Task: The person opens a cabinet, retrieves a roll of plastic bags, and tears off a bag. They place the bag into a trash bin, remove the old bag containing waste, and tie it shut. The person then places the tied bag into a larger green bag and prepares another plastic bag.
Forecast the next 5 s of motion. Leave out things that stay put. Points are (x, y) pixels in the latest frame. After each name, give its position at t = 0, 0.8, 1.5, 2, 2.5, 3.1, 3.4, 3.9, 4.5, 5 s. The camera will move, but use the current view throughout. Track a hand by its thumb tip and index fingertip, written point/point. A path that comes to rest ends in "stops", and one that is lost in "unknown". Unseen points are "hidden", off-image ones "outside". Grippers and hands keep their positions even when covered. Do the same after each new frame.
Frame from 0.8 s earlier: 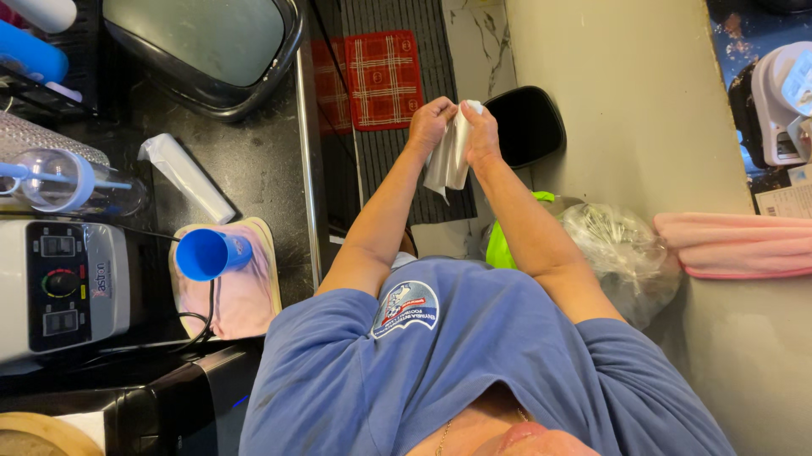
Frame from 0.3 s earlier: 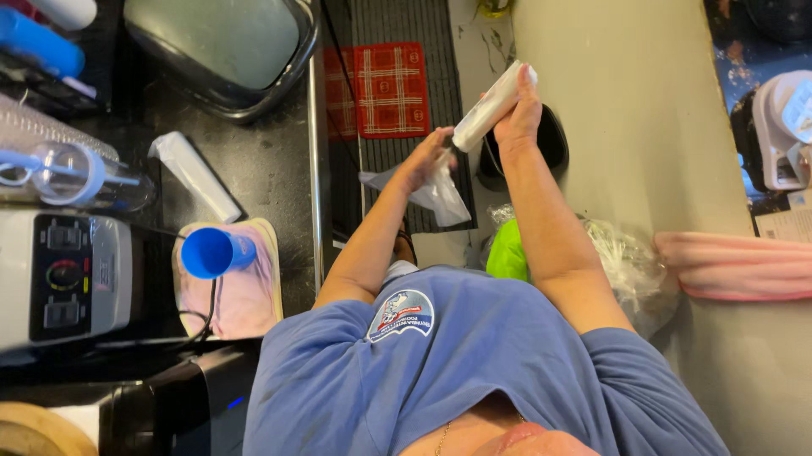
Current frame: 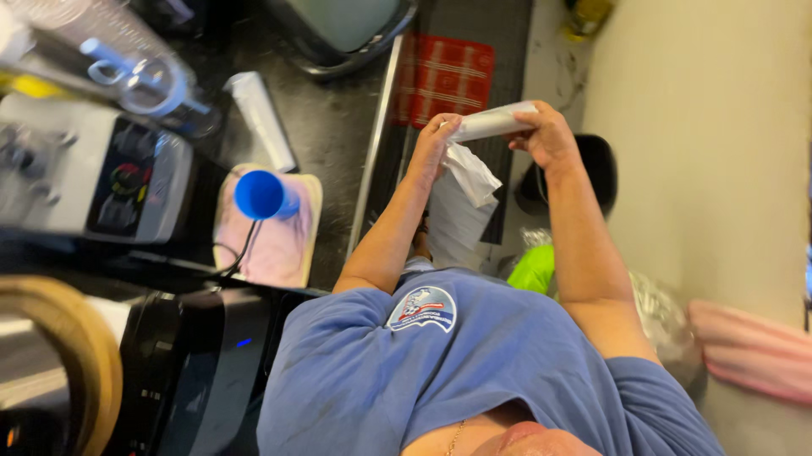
small white roll of plastic bags: (491, 122) (296, 103) (309, 103) stops
clear plastic bag: (459, 196) (357, 161) (476, 131) (599, 177) (625, 159) (612, 190) (612, 250) (626, 253) (608, 253) (633, 251)
left hand: (455, 118)/(458, 118) (303, 145)/(307, 139) (457, 84)/(466, 86) (575, 164)/(568, 169) (631, 115)/(646, 127) (606, 193)/(581, 194) (645, 260)/(636, 254) (673, 209)/(654, 209) (628, 250)/(624, 246) (623, 209)/(623, 206)
right hand: (522, 111)/(519, 106) (317, 118)/(325, 102) (479, 136)/(475, 116) (677, 184)/(628, 176) (600, 258)/(599, 245) (664, 262)/(667, 265) (660, 249)/(658, 258) (665, 304)/(670, 306) (649, 265)/(647, 261) (691, 281)/(685, 278)

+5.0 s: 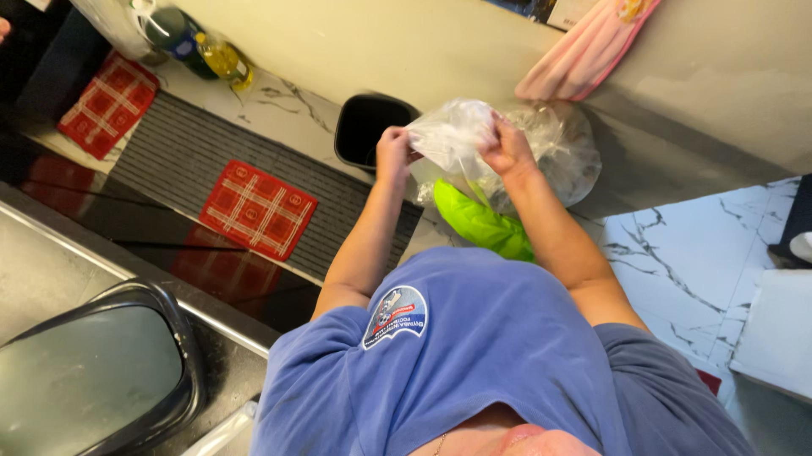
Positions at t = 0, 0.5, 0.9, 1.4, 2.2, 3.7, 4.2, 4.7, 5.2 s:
clear plastic bag: (453, 142) (466, 140) (458, 144) (392, 161) (411, 191) (379, 155) (401, 206) (433, 190) (465, 178)
left hand: (412, 133)/(409, 132) (433, 142)/(432, 141) (373, 154)/(375, 142) (312, 191)/(297, 188) (391, 195)/(379, 164) (301, 181)/(265, 166) (371, 177)/(347, 136) (429, 160)/(419, 146) (426, 159)/(429, 153)
right hand: (493, 110)/(489, 113) (514, 108)/(520, 107) (543, 132)/(543, 126) (488, 123)/(476, 109) (432, 142)/(415, 125) (461, 101)/(456, 72) (435, 157)/(422, 134) (486, 171)/(504, 137) (502, 165)/(549, 157)

